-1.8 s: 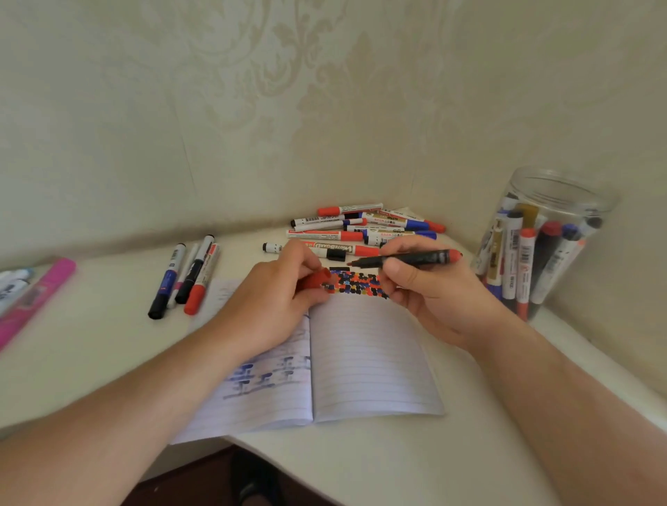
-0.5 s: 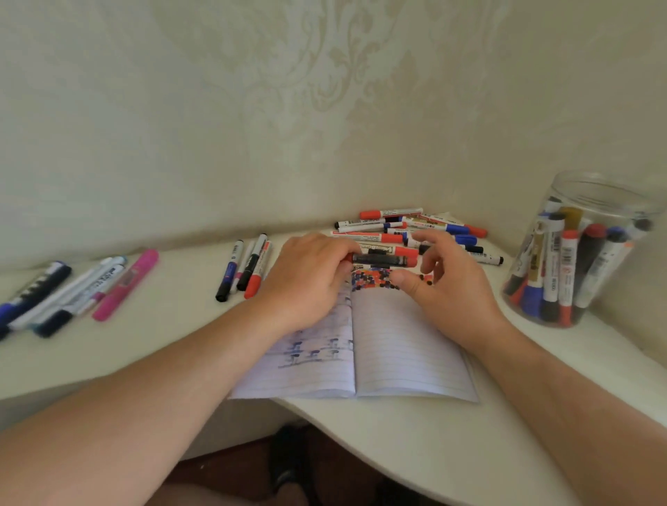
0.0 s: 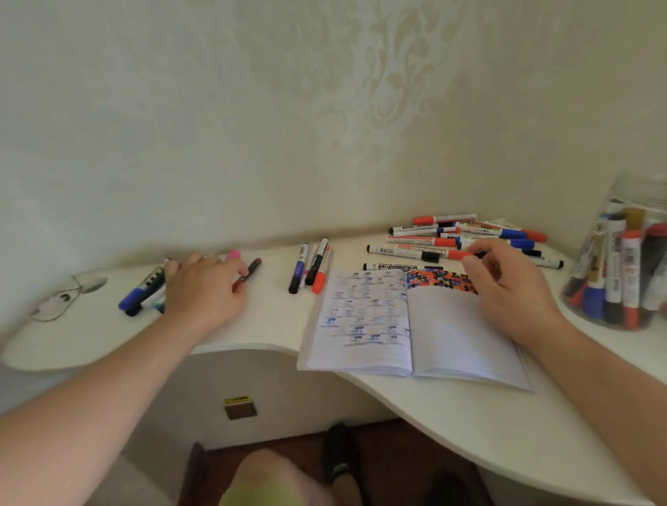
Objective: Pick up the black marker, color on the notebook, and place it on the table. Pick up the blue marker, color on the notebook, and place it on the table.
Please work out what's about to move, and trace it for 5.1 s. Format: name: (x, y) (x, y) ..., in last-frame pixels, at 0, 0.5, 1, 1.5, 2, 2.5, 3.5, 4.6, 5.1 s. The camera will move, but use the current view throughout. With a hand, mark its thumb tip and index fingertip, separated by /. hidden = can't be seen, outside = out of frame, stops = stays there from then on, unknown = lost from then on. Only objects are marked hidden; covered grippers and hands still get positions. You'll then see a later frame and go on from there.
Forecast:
black marker with red cap: (246, 275) (230, 276) stops
blue and white marker with black cap: (299, 268) (300, 261) (430, 221) (510, 259) (524, 258) (476, 243) (533, 267) (533, 267) (545, 258)
left hand: (238, 282)/(242, 274) (301, 269)/(311, 262) (414, 250)/(429, 240) (479, 281)/(502, 239) (421, 306)/(430, 298) (411, 300)/(430, 295) (495, 313)/(500, 286) (493, 313)/(498, 288) (444, 284)/(452, 258)
right hand: (466, 258)/(464, 255) (473, 252)/(467, 256) (454, 255)/(453, 254) (510, 218)/(473, 254) (482, 259)/(491, 259) (451, 253)/(459, 254) (506, 274)/(522, 276) (506, 275)/(523, 277) (500, 258)/(520, 262)

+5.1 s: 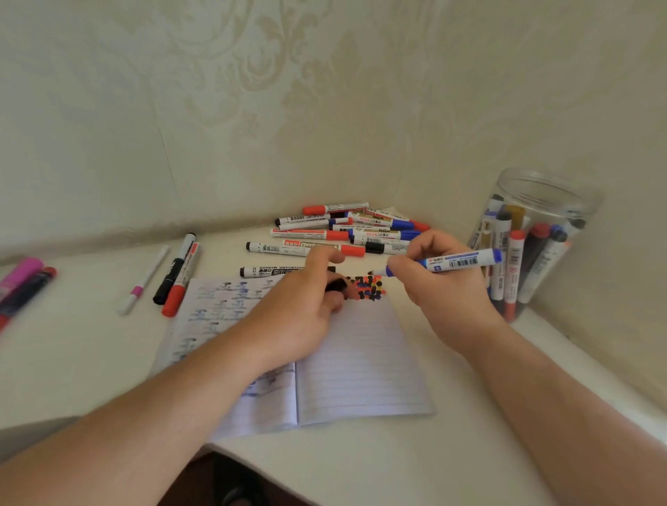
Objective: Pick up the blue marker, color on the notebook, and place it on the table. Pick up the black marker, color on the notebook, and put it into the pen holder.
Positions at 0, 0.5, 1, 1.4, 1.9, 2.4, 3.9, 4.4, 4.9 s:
blue and white marker with black cap: (440, 264) (401, 280) (387, 274) (387, 267) (191, 229) outside (24, 307) stops
white marker with black cap: (286, 271) (286, 271) (286, 271) (286, 271) (286, 271) (286, 271) (417, 275) (424, 280) (429, 274)
left hand: (336, 292)/(344, 261) (347, 302)/(349, 275) (381, 337)/(359, 304) (374, 321)/(360, 288) (169, 253)/(175, 255) outside (376, 292)/(373, 281) (384, 297)/(373, 296) (378, 323)/(366, 301)
right hand: (393, 260)/(414, 266) (359, 280)/(378, 283) (382, 254)/(377, 265) (379, 252)/(375, 263) (386, 278)/(384, 276) (385, 273)/(386, 271) (386, 267)/(396, 279) (381, 280)/(407, 285) (394, 274)/(403, 279)

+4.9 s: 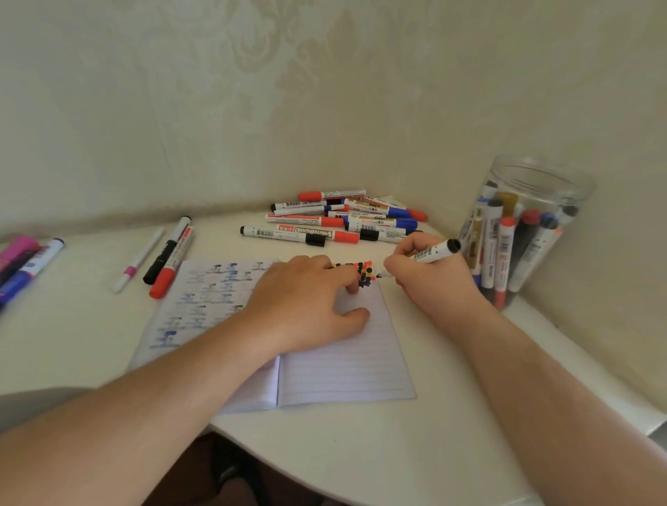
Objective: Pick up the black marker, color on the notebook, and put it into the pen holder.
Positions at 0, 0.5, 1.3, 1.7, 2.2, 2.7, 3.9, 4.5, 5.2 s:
white marker with black cap: (419, 259) (417, 259) (416, 262) (415, 262) (421, 256) (412, 254) (381, 273) (557, 172) hidden
left hand: (367, 307)/(357, 286) (371, 303)/(382, 288) (372, 302)/(381, 289) (371, 302)/(381, 289) (335, 279)/(368, 251) (342, 276)/(337, 249) (366, 332)/(346, 286) (377, 308)/(356, 282) (340, 233)/(340, 246)
right hand: (386, 259)/(395, 264) (388, 266)/(399, 270) (388, 267)/(403, 271) (388, 268)/(402, 273) (388, 256)/(399, 259) (375, 251)/(397, 258) (374, 246)/(389, 215) (553, 147)/(561, 117) (429, 192)/(421, 178)

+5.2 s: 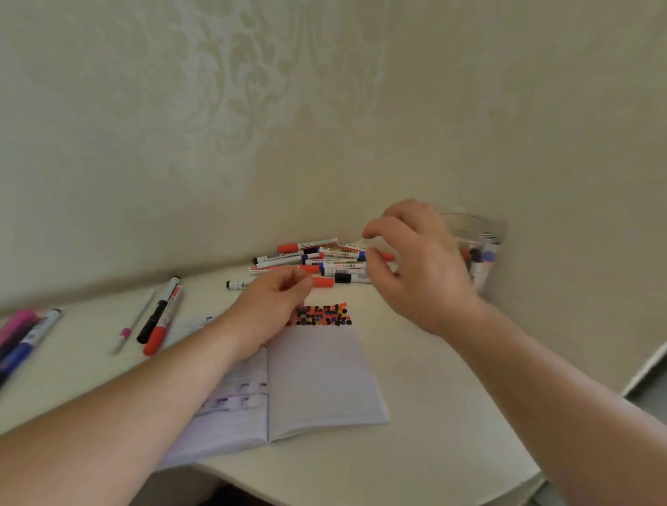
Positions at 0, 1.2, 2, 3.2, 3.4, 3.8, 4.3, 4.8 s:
white marker with black cap: (248, 285) (361, 281) (364, 274) (294, 280) (300, 289) (291, 294) stops
left hand: (312, 280)/(313, 291) (328, 295)/(334, 286) (327, 306)/(306, 295) (271, 349)/(281, 339) (260, 351)/(279, 335) (263, 350)/(279, 334) stops
right hand: (376, 243)/(370, 233) (330, 271)/(338, 288) (344, 259)/(358, 278) (275, 297)/(286, 294) (283, 301)/(293, 301) (279, 306)/(293, 309) stops

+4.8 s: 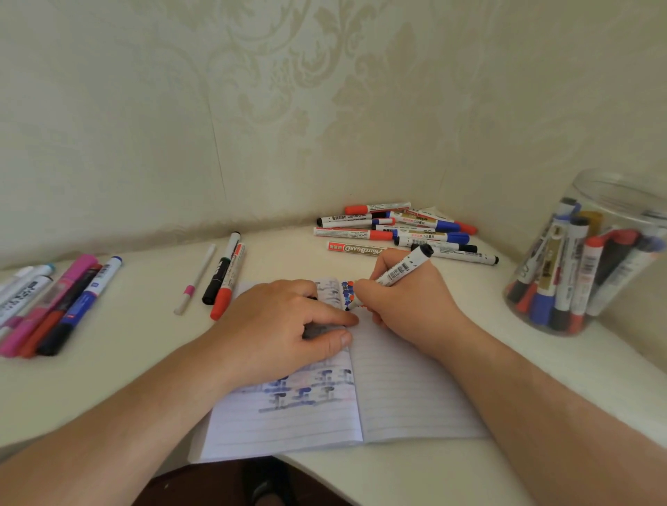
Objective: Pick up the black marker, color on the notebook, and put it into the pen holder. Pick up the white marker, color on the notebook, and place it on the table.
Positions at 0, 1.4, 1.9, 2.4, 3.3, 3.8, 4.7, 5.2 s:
white marker with black cap: (391, 276) (425, 246) (387, 262) (356, 271) outside outside hidden hidden
left hand: (350, 329)/(362, 307) (316, 299)/(329, 278) (320, 304)/(310, 284) (332, 327)/(318, 300) (356, 350)/(370, 325) (362, 352)/(376, 324) (315, 277)/(318, 263) (184, 280)/(166, 289)
right hand: (362, 286)/(381, 291) (391, 243)/(402, 243) (376, 258)/(383, 260) (352, 259)/(381, 226) outside (666, 157)/outside (433, 262)/(420, 231) (412, 255)/(406, 237)

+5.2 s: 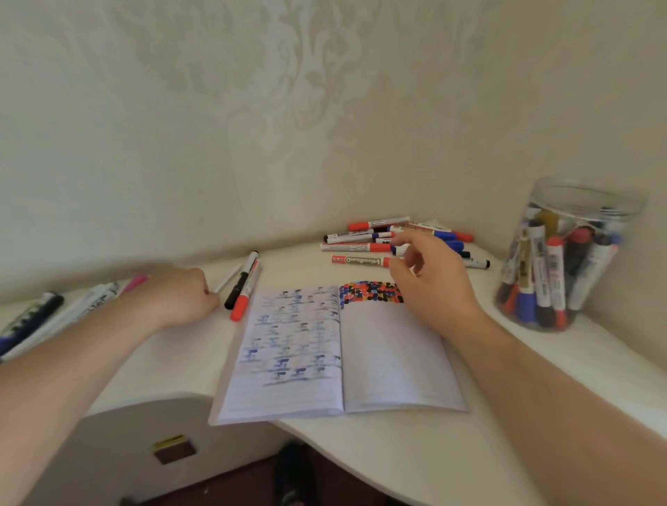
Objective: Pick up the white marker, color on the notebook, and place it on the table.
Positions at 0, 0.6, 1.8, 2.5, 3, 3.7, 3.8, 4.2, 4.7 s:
thin white marker with pink band: (224, 282) (398, 263) (384, 282) (385, 282) (387, 281) (378, 272) (379, 273) (367, 274) (353, 276)
left hand: (212, 290)/(199, 298) (373, 276)/(394, 266) (340, 319)/(360, 312) (342, 317)/(360, 314) (342, 319)/(360, 314) (321, 297)/(318, 289) (323, 296)/(318, 290) (331, 312)/(326, 301) (334, 319)/(321, 315)
right hand: (396, 261)/(389, 245) (386, 231)/(349, 240) (361, 293)/(377, 297) (364, 293)/(379, 295) (365, 291)/(380, 296) (371, 275)/(362, 274) (371, 275)/(361, 275) (359, 268)/(358, 273) (347, 273)/(371, 231)

